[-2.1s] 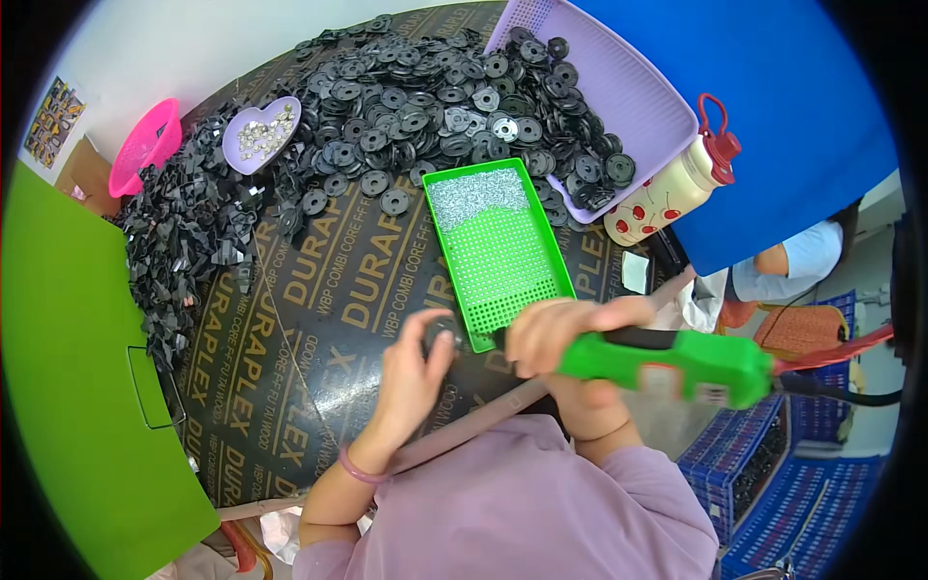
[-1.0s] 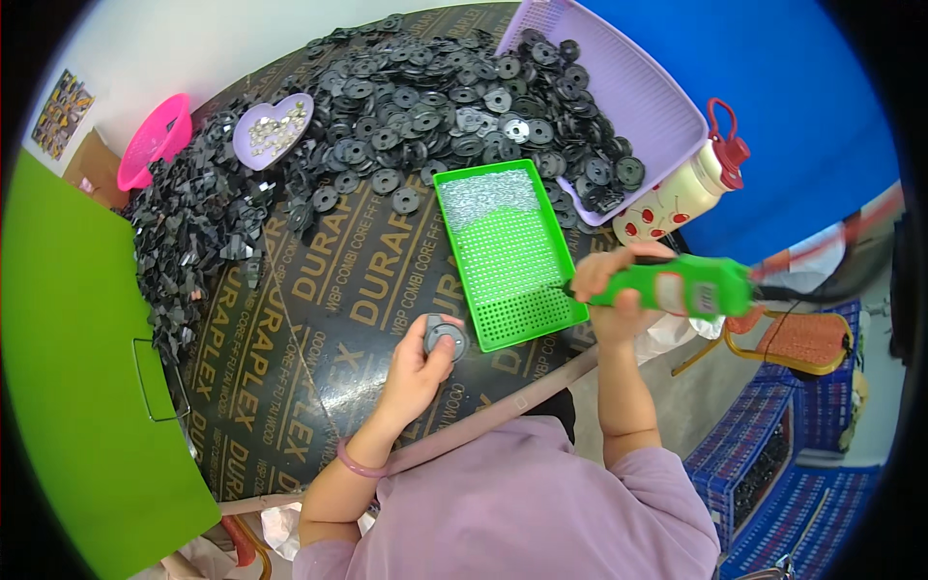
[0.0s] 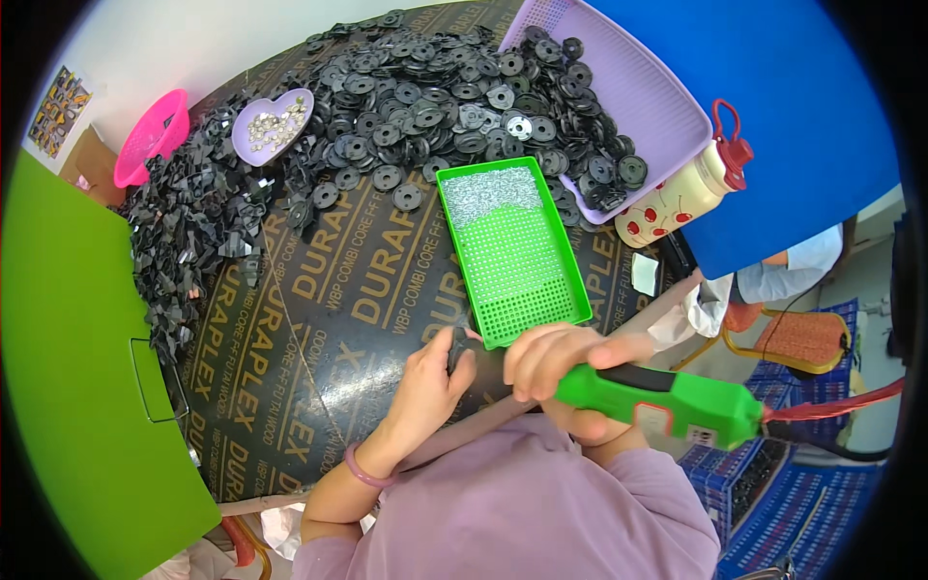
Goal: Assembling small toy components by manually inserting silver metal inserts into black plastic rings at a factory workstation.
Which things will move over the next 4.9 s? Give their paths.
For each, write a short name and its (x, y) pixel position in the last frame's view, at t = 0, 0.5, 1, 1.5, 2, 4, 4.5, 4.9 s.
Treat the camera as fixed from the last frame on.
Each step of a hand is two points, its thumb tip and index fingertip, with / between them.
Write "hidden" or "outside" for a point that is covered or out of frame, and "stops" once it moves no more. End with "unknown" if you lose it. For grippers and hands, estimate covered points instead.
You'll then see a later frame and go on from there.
green electric screwdriver: (652, 400) (649, 287) (640, 280) (700, 324) (653, 362) (716, 363) (702, 364) (732, 363)
black round plastic assembly: (460, 348) (435, 335) (433, 331) (437, 338) (443, 345) (297, 455) hidden hidden
left hand: (462, 351)/(465, 336) (438, 323)/(449, 305) (438, 316)/(444, 304) (438, 325)/(442, 317) (444, 336)/(446, 322) (299, 448)/(301, 431) (222, 452)/(202, 449) (313, 217)/(295, 205)
right hand: (590, 450)/(602, 355) (603, 294)/(613, 242) (596, 289)/(606, 241) (683, 349)/(676, 268) (632, 407)/(616, 318) (711, 400)/(703, 313) (699, 392)/(698, 307) (716, 377)/(723, 303)

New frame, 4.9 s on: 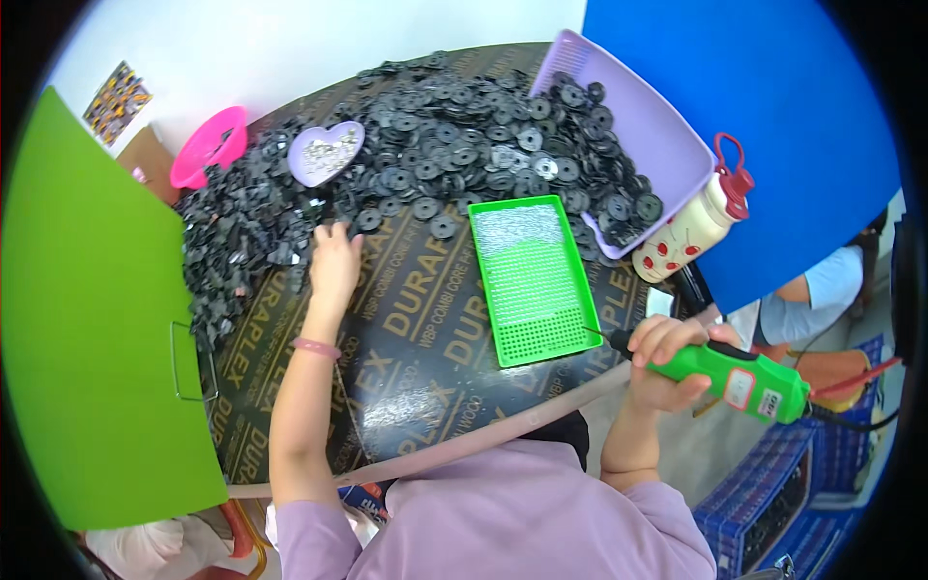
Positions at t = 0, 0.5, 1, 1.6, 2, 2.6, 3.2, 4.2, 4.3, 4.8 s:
green electric screwdriver: (725, 378) (649, 305) (639, 306) (643, 362) (604, 386) (611, 336) (623, 342) (628, 340) (630, 341) (605, 357)
black round plastic assembly: (341, 228) (375, 284) (433, 332) (472, 364) (468, 362) (460, 354) (458, 358) (457, 356) (459, 352) (465, 357)
left hand: (357, 237)/(342, 225) (377, 283)/(366, 260) (437, 327)/(447, 310) (476, 362)/(487, 347) (474, 364)/(483, 348) (464, 352)/(472, 332) (470, 354)/(471, 350) (468, 356)/(468, 339) stops
right hand: (708, 392)/(716, 321) (611, 310)/(623, 268) (595, 312)/(610, 271) (633, 405)/(621, 317) (558, 419)/(559, 335) (584, 373)/(572, 291) (604, 377)/(588, 296) (601, 375)/(589, 298) (604, 379)/(592, 297) (559, 393)/(550, 313)

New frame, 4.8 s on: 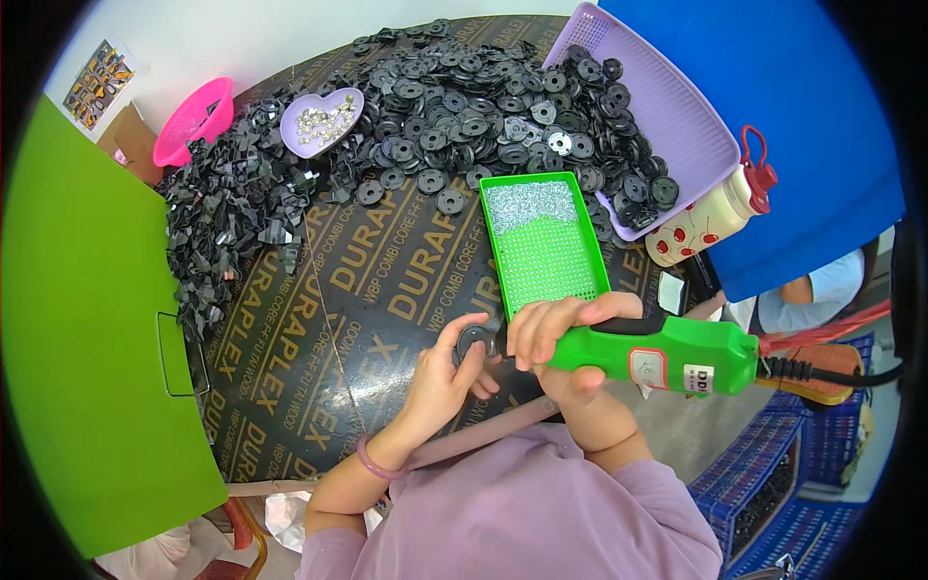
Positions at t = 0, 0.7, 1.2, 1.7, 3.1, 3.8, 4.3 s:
green electric screwdriver: (647, 355) (690, 295) (660, 286) (709, 352) (682, 278) (650, 265) (642, 345)
black round plastic assembly: (477, 344) (435, 339) (441, 343) (463, 349) (428, 327) (430, 346) (447, 345)
left hand: (479, 345)/(485, 321) (452, 323)/(442, 315) (435, 309)/(456, 316) (453, 314)/(471, 323) (417, 301)/(438, 287) (432, 313)/(437, 312) (445, 318)/(447, 310)
right hand: (599, 394)/(588, 306) (663, 309)/(660, 253) (615, 296)/(621, 250) (685, 377)/(676, 299) (648, 288)/(642, 243) (608, 276)/(616, 240) (619, 377)/(597, 304)

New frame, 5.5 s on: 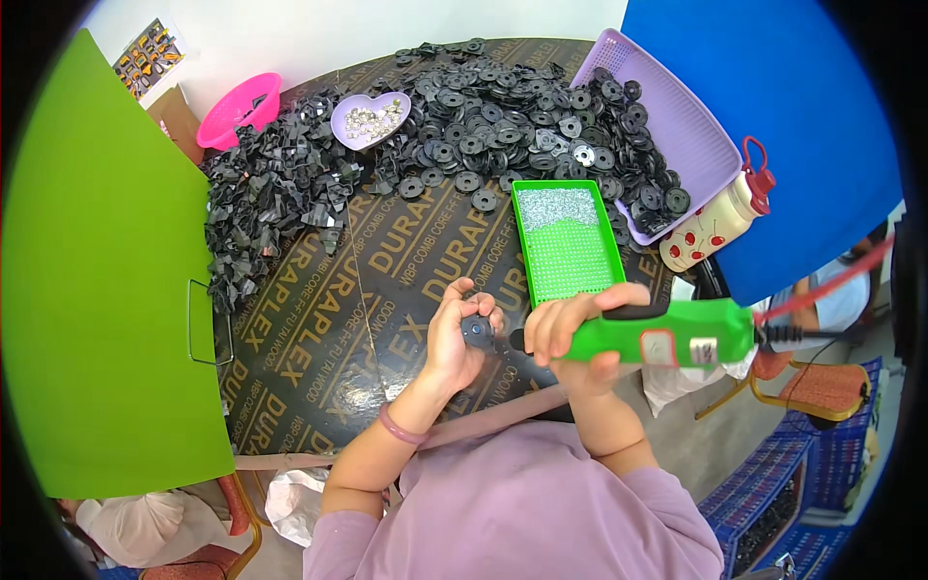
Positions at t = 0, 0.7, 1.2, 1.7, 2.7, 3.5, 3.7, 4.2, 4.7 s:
green electric screwdriver: (652, 333) (723, 311) (740, 295) (758, 323) (767, 349) (710, 249) (687, 209) (679, 223) (708, 267)
black round plastic assembly: (477, 332) (393, 398) (329, 521) hidden hidden hidden hidden hidden hidden
pile of black plastic brackets: (276, 188) (276, 188) (276, 188) (276, 188) (283, 189) (311, 238) (297, 240) (292, 226) (282, 219)
left hand: (474, 304)/(474, 281) (384, 391)/(398, 353) (276, 505)/(262, 505) (235, 348)/(217, 346) (273, 157)/(258, 159) (316, 294)/(288, 247) (391, 376)/(395, 323) (371, 253)/(366, 216) (416, 256)/(421, 227)
right hand: (627, 359)/(609, 289) (728, 331)/(707, 272) (743, 310)/(732, 251) (748, 331)/(747, 280) (758, 339)/(758, 306) (677, 240)/(700, 223) (656, 218)/(687, 201) (652, 241)/(696, 238) (541, 231)/(549, 200)

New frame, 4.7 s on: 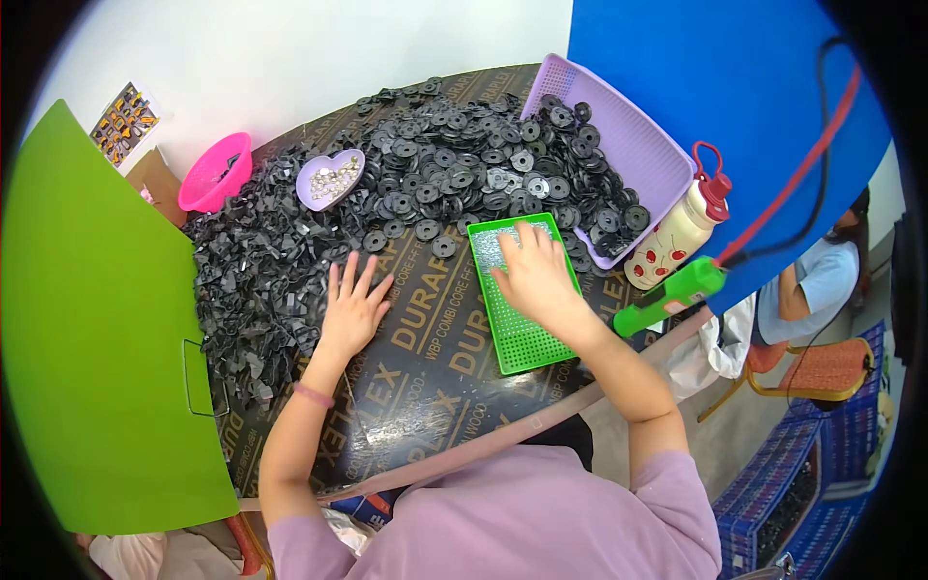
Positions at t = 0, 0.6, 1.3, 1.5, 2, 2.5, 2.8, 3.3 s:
purple heart-shaped dish of inserts: (331, 180) (331, 180) (331, 180) (331, 180) (329, 179) (345, 277) (412, 362) (401, 360)
black plastic bracket: hidden hidden hidden hidden (354, 325) (283, 325) (328, 324) (370, 315)
left hand: (387, 304)/(390, 277) (330, 297)/(319, 259) (372, 291)/(370, 275) (370, 310)/(367, 298) (363, 342)/(358, 322) (266, 324)/(277, 310) (303, 320)/(321, 305) (345, 316)/(365, 301)
right hand: (501, 270)/(505, 239) (438, 217)/(441, 173) (443, 239)/(442, 226) (457, 228)/(458, 219) (355, 202)/(351, 196) (403, 312)/(399, 307) (471, 394)/(464, 384) (443, 348)/(438, 343)

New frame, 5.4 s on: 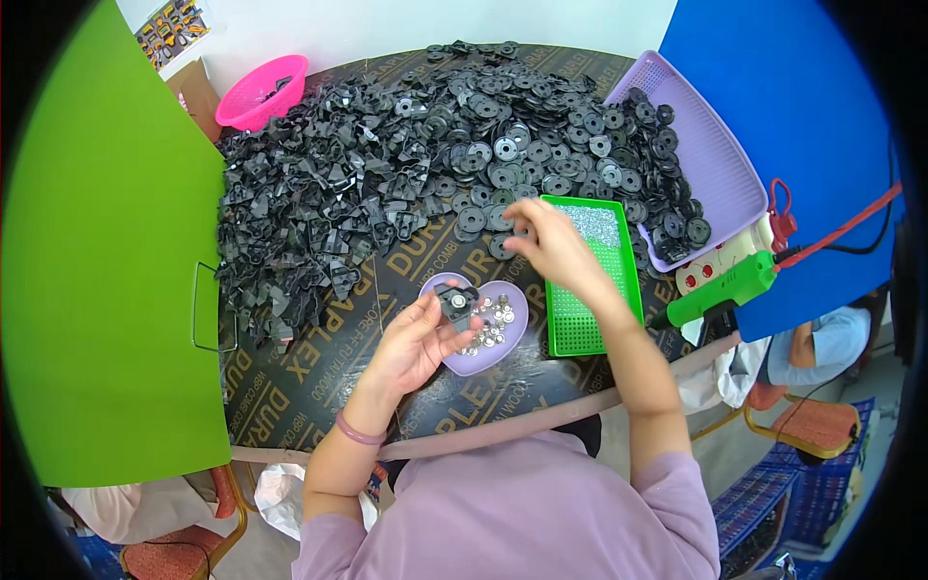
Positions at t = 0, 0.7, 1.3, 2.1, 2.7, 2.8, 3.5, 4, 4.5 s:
black plastic bracket: (455, 304) (465, 322) (492, 358) (262, 392) (259, 385) (259, 383) (254, 368) stops
black plastic ring: (519, 228) (511, 274) (496, 351) (261, 389) (259, 382) (258, 381) (254, 367) stops
silver metal insert: (458, 302) (467, 319) (494, 349) hidden hidden hidden hidden hidden hidden
black plastic bracket: hidden hidden hidden hidden (283, 331) (287, 330) (430, 287) (472, 305) (477, 318)
silver metal insert: hidden hidden hidden hidden hidden hidden (489, 309) (493, 288) (473, 308)
left hand: (436, 297)/(460, 284) (438, 320)/(461, 301) (462, 333)/(494, 326) (268, 391)/(256, 380) (287, 347)/(269, 322) (294, 346)/(284, 319) (408, 284)/(424, 260) (457, 306)/(472, 279) (463, 317)/(478, 293)
right hand: (505, 258)/(506, 234) (526, 286)/(538, 284) (525, 368)/(518, 353) (509, 313)/(498, 296) (484, 337)/(471, 324) (487, 332)/(479, 327) (496, 306)/(489, 296) (502, 298)/(502, 291) (481, 313)/(483, 306)

